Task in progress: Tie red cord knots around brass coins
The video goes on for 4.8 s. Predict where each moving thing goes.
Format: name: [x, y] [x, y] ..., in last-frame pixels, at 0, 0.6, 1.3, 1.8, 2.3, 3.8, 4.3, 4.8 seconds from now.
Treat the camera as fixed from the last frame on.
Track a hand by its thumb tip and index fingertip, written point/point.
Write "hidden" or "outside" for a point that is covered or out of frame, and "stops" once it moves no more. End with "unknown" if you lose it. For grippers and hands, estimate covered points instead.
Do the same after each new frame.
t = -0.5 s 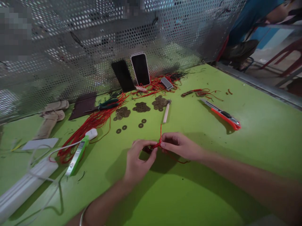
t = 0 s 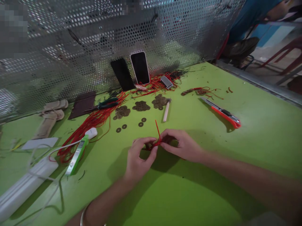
brass coin charm with red cord: [154, 145] [157, 149] [157, 148] [156, 151] stops
left hand: [155, 148]/[157, 141] [154, 150]/[162, 145] [157, 148]/[161, 149] [159, 149]/[161, 152] [160, 150]/[161, 151] stops

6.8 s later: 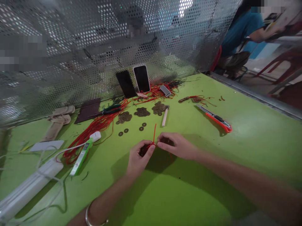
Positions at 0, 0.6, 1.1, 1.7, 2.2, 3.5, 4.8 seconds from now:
brass coin charm with red cord: [149, 148] [149, 145] [150, 160] [157, 158] [167, 165] [170, 171] [164, 168]
left hand: [154, 146]/[155, 146] [151, 142]/[152, 142] [152, 155]/[150, 150] [158, 158]/[160, 157] [171, 167]/[168, 160] [175, 171]/[174, 168] [167, 168]/[170, 161]
right hand: [157, 145]/[159, 146] [154, 149]/[157, 150] [154, 160]/[157, 159] [161, 151]/[158, 150] [166, 158]/[164, 156] [174, 163]/[172, 160] unknown

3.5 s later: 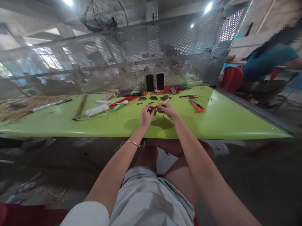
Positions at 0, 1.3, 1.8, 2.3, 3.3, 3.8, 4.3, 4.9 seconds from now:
right hand: [156, 106]/[157, 109] [182, 123]/[180, 125] unknown

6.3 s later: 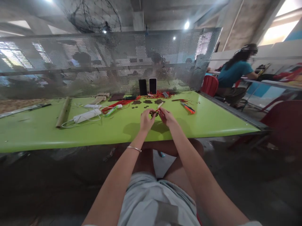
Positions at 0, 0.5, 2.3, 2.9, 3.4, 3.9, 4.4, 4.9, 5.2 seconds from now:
left hand: [156, 114]/[156, 112] [155, 113]/[156, 111] [155, 114]/[156, 109] [151, 112]/[153, 114] [146, 109]/[150, 111] [151, 111]/[152, 112] [154, 114]/[155, 115] stops
right hand: [161, 107]/[159, 108] [159, 109]/[159, 109] [157, 108]/[157, 110] [154, 110]/[152, 112] [150, 115]/[149, 115] [150, 113]/[150, 115] [154, 110]/[153, 114] [154, 110]/[153, 111] [153, 113]/[152, 112]

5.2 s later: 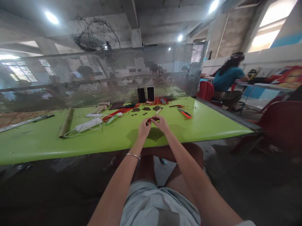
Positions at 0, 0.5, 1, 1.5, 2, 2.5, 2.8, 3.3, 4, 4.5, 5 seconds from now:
left hand: [151, 120]/[151, 119] [151, 121]/[151, 120] [151, 120]/[152, 121] [152, 120]/[153, 122] [148, 117]/[149, 119] [146, 117]/[148, 119] [147, 117]/[148, 119] stops

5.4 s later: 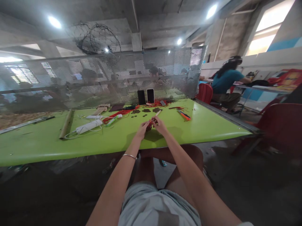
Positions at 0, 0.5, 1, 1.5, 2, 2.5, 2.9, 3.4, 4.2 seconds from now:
right hand: [151, 121]/[150, 121] [149, 122]/[150, 123] [148, 123]/[150, 127] [152, 119]/[152, 122] stops

